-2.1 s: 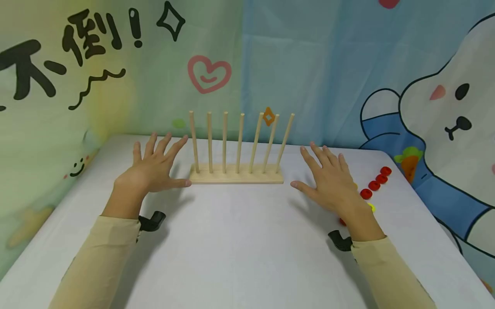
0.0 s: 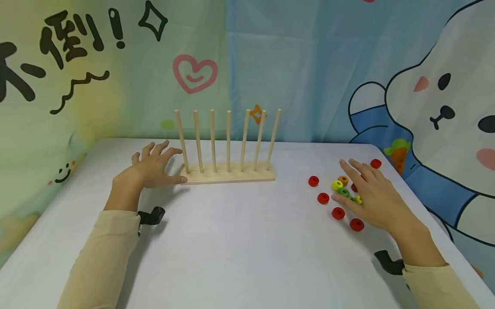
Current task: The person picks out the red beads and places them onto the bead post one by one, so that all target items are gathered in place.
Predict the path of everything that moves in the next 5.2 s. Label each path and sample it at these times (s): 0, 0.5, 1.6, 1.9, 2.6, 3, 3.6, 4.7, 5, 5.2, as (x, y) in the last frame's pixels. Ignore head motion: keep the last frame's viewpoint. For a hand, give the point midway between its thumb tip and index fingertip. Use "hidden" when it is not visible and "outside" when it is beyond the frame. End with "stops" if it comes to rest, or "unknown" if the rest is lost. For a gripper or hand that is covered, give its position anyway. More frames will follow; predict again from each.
right hand: (341, 180) (349, 191) (353, 208) (353, 211) (350, 217) (350, 219) (349, 223) (351, 224) (348, 220) (347, 219)

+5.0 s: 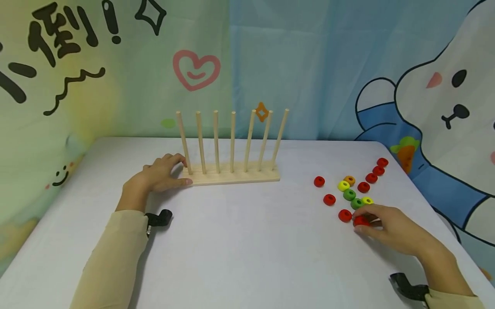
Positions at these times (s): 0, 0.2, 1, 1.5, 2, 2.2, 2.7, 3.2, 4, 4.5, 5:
red bead: (361, 222) (358, 220) (361, 206) (348, 196) (331, 191) (331, 187) (318, 182) (309, 178) (293, 163) (279, 155) (267, 153)
right hand: (355, 223) (354, 221) (355, 207) (344, 200) (330, 194) (330, 191) (317, 185) (309, 181) (293, 167) (281, 159) (268, 156)

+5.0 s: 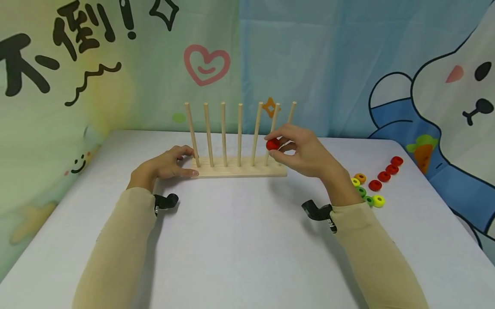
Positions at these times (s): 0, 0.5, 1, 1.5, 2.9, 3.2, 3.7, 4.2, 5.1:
red bead: (273, 145) (267, 141) (256, 140) (244, 137) (197, 113) (191, 106) (187, 101) (199, 165) (199, 165)
right hand: (274, 149) (267, 144) (256, 145) (248, 141) (200, 116) (196, 110) (191, 104) (188, 106) (230, 124)

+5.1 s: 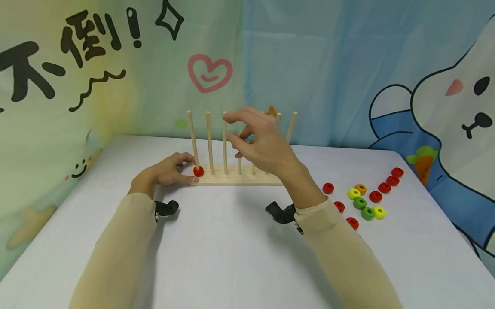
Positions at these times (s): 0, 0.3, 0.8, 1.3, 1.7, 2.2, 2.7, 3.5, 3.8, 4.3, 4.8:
right hand: (232, 132) (253, 142) (291, 157) (318, 169) (339, 179) (355, 185) (365, 193) (369, 203) (367, 207) (358, 216) (352, 221)

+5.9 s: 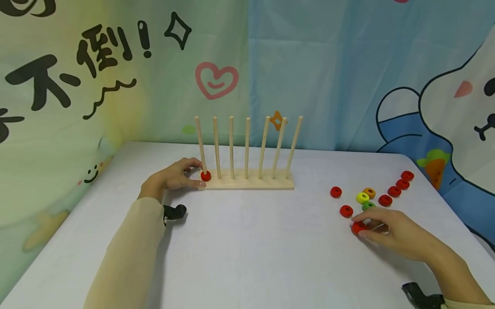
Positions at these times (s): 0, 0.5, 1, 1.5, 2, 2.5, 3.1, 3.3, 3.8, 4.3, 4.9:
red bead: (358, 228) (365, 222) (356, 214) (347, 204) (337, 194) (326, 184) (310, 176) (309, 172) (296, 164) (284, 165) (269, 162)
right hand: (357, 226) (357, 222) (353, 216) (347, 206) (335, 196) (324, 187) (311, 178) (309, 175) (299, 166) (285, 168) (271, 168)

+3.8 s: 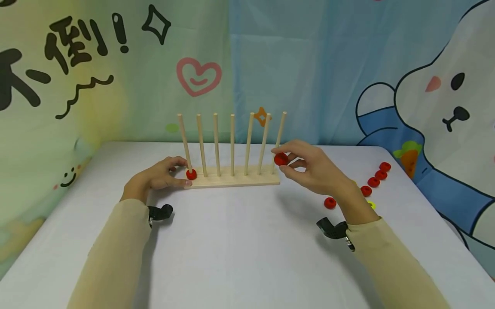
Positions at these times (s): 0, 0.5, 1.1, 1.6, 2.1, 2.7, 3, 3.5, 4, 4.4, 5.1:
red bead: (281, 160) (269, 161) (255, 159) (239, 156) (229, 154) (215, 155) (211, 148) (196, 140) (184, 123) (180, 112) (182, 114)
right hand: (283, 162) (271, 164) (257, 164) (243, 160) (230, 157) (219, 160) (216, 152) (202, 145) (188, 128) (184, 115) (187, 116)

